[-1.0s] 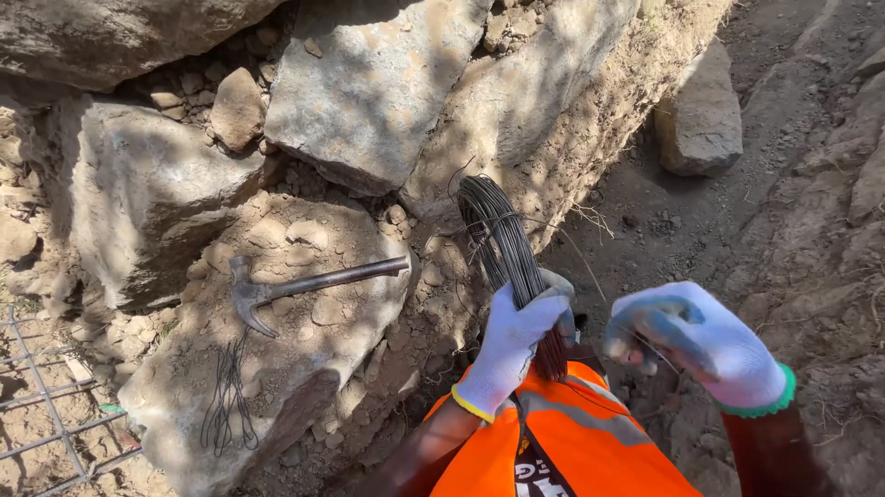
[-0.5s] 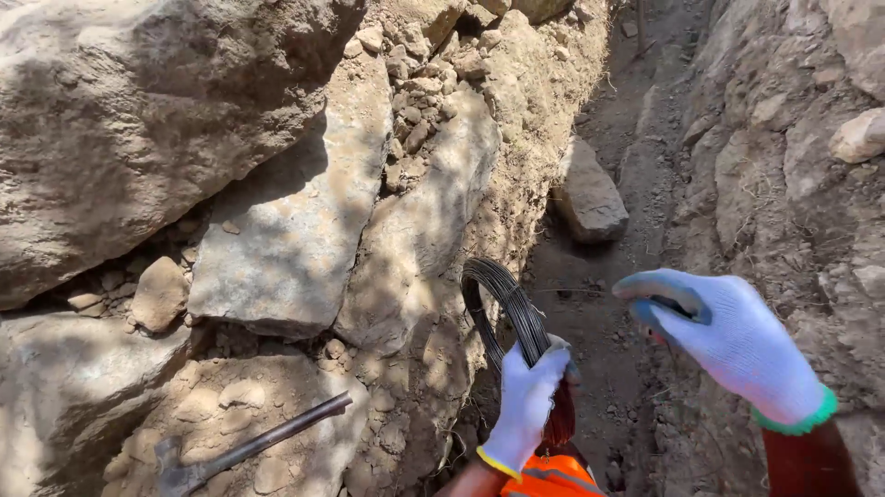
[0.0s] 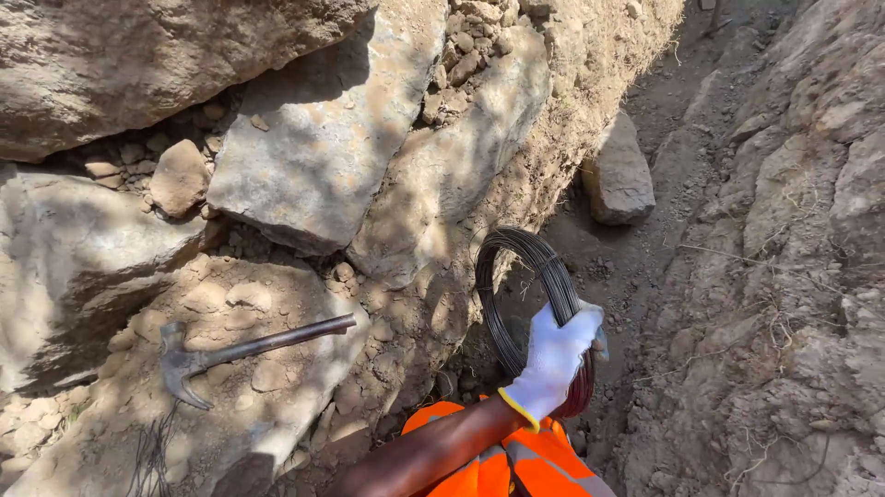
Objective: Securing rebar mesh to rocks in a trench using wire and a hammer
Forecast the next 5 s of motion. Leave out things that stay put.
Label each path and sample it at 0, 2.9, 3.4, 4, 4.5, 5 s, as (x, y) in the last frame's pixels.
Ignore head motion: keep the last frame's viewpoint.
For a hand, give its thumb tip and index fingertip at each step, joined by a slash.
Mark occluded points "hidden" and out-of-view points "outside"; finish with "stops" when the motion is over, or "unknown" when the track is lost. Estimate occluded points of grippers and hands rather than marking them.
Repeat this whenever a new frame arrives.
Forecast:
coil of black wire: (542, 311) hidden hidden outside outside outside
long thin wire strand: hidden hidden hidden hidden (359, 108) (387, 302)
left hand: (596, 312)/(597, 314) (516, 185)/(526, 165) unknown

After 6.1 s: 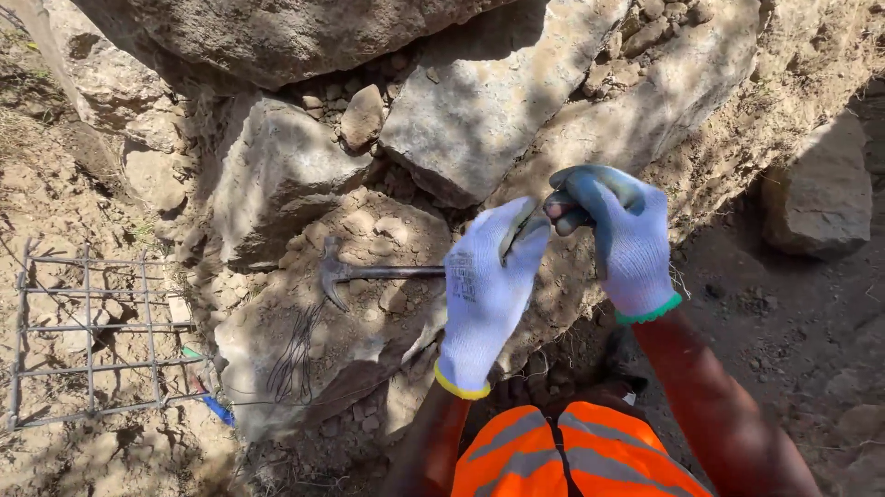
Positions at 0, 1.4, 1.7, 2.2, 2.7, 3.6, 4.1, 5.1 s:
metal claw hammer: (387, 272) (387, 272) (387, 272) (387, 272) (373, 264) (469, 300) (493, 182) (504, 202)
long thin wire strand: (401, 366) (406, 366) (404, 350) (372, 337) (297, 297) (266, 313) (227, 344) (233, 344)
left hand: (535, 222)/(531, 202) (563, 280)/(547, 303) (562, 269)/(559, 249) (506, 231)/(511, 223) (437, 177)/(436, 185) (442, 183)/(424, 179) (447, 187)/(449, 205) (418, 167)/(432, 186)
right hand: (568, 179)/(555, 178) (594, 137)/(556, 144) (596, 122)/(557, 130) (583, 90)/(551, 93) (438, 239)/(435, 228) (505, 327)/(501, 313) (503, 217)/(497, 212) (526, 219)/(519, 238)

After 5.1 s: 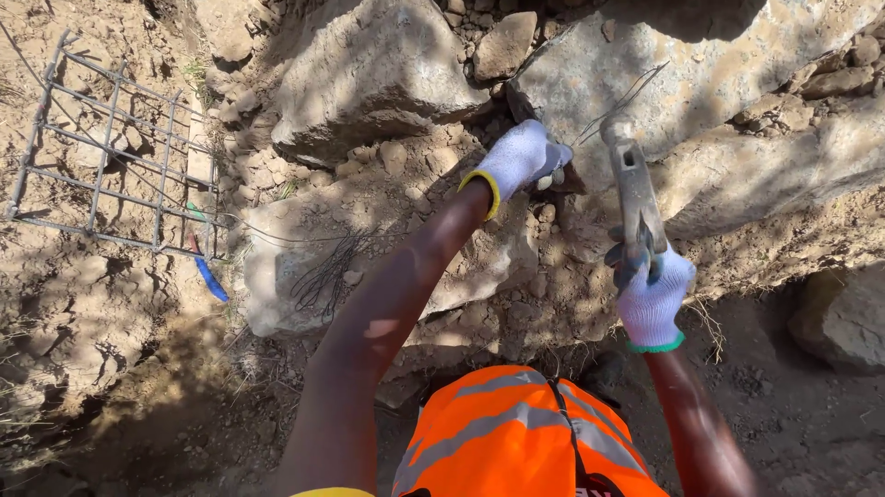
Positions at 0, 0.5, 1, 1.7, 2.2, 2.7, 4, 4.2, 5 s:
metal claw hammer: (637, 207) (662, 207) (661, 210) (611, 197) (520, 256) (458, 223) stops
long thin wire strand: (283, 239) (285, 240) (285, 238) (287, 237) (247, 284) (236, 321) (275, 317) (277, 310) (252, 407)
left hand: (553, 128)/(551, 154) (570, 153)/(550, 152) (576, 157)/(550, 152) (563, 153)/(545, 154) (535, 205)/(531, 219) (490, 270)/(490, 266) (530, 305)/(559, 268) (513, 344)/(524, 347) (428, 355)/(432, 372)
right hand: (643, 233)/(619, 248) (638, 244)/(621, 256) (627, 225)/(612, 243) (618, 222)/(599, 249) (500, 267)/(524, 264) (582, 246)/(579, 233) (579, 285)/(571, 262) (585, 356)/(560, 342) (500, 298)/(480, 278)

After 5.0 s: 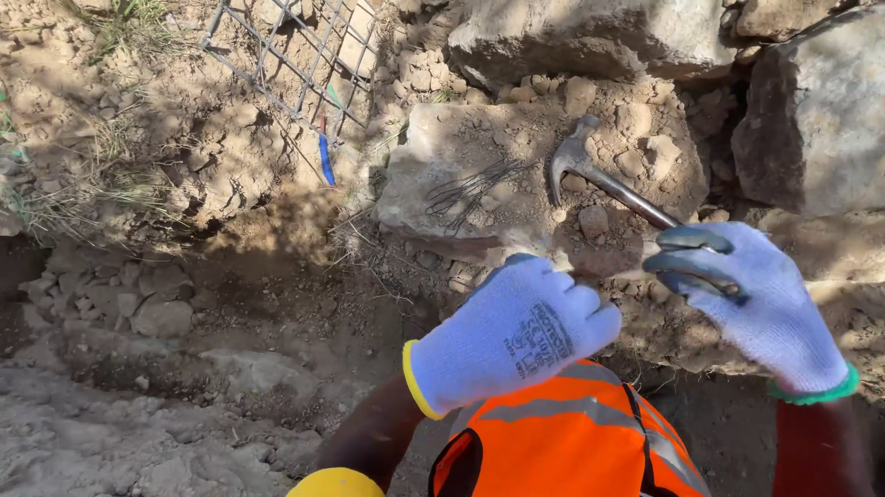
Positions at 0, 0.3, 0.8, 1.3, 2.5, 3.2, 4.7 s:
long thin wire strand: (401, 283) (464, 314) (460, 323) (466, 228) (788, 148) (670, 190) (752, 246)
short folded wire piece: (615, 272) (492, 173) (460, 186) hidden hidden hidden hidden
left hand: (581, 309)/(581, 327) (618, 364)/(612, 390) (588, 371)/(581, 393) (700, 378)/(684, 396) outside outside outside
right hand: (671, 285)/(652, 257) (516, 161)/(509, 155) (486, 154)/(480, 141) (571, 333)/(545, 312) outside outside outside

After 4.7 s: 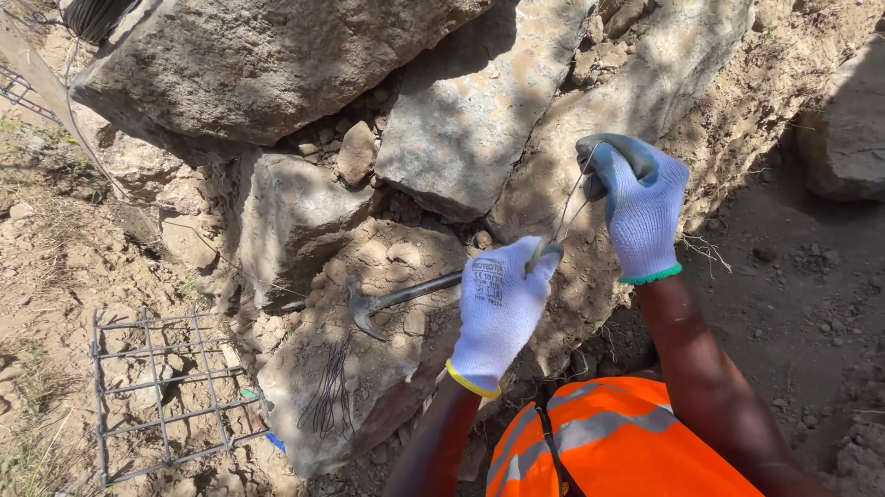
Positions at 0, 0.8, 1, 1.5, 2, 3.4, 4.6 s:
metal claw hammer: (408, 293) (408, 293) (408, 293) (408, 293) (408, 293) (408, 293) (520, 269)
long thin wire strand: (415, 304) (559, 237) (561, 239) (411, 313) (363, 296) (350, 270) (340, 271)
left hand: (560, 247)/(547, 282) (550, 251)/(548, 276) (561, 259)/(557, 282) (550, 248)/(547, 260) (547, 265)/(525, 247) (457, 193)/(449, 207) (436, 192)/(403, 173)
right hand: (585, 142)/(580, 140) (582, 162)/(573, 178) (589, 150)/(577, 165) (581, 144)/(561, 137) (573, 136)/(555, 129) (485, 101)/(489, 113) (536, 298)/(536, 302)

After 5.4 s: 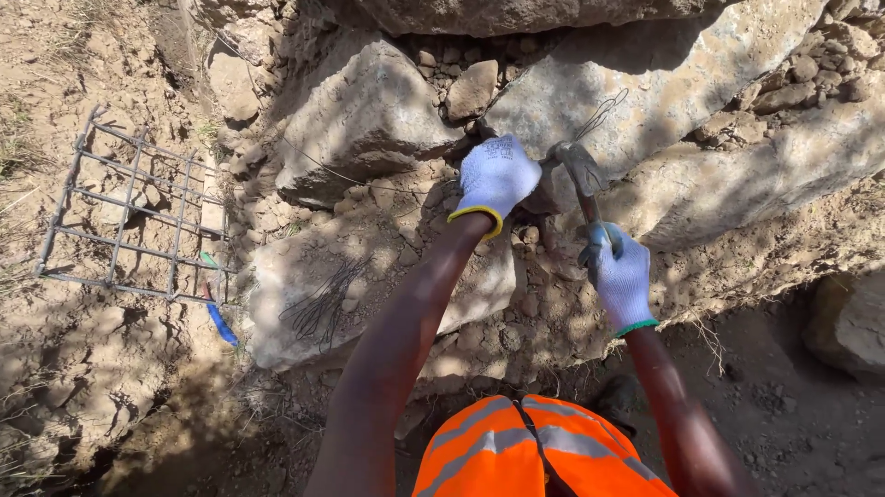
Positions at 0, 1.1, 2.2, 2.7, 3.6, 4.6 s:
metal claw hammer: (589, 207) (612, 205) (585, 216) (530, 291) (450, 246) (450, 246)
long thin wire strand: (401, 189) (395, 189) (386, 193) (375, 223) (380, 256) (553, 272)
left hand: (533, 164)/(517, 168) (522, 167)/(517, 176) (524, 167)/(517, 171) (511, 196)/(511, 202) (519, 273)/(510, 281) (511, 291)/(545, 267)
right hand: (589, 225)/(578, 252) (607, 242)/(587, 246) (593, 243)/(590, 263) (540, 309)/(551, 314) (560, 239)/(564, 268) (587, 259)/(560, 281)

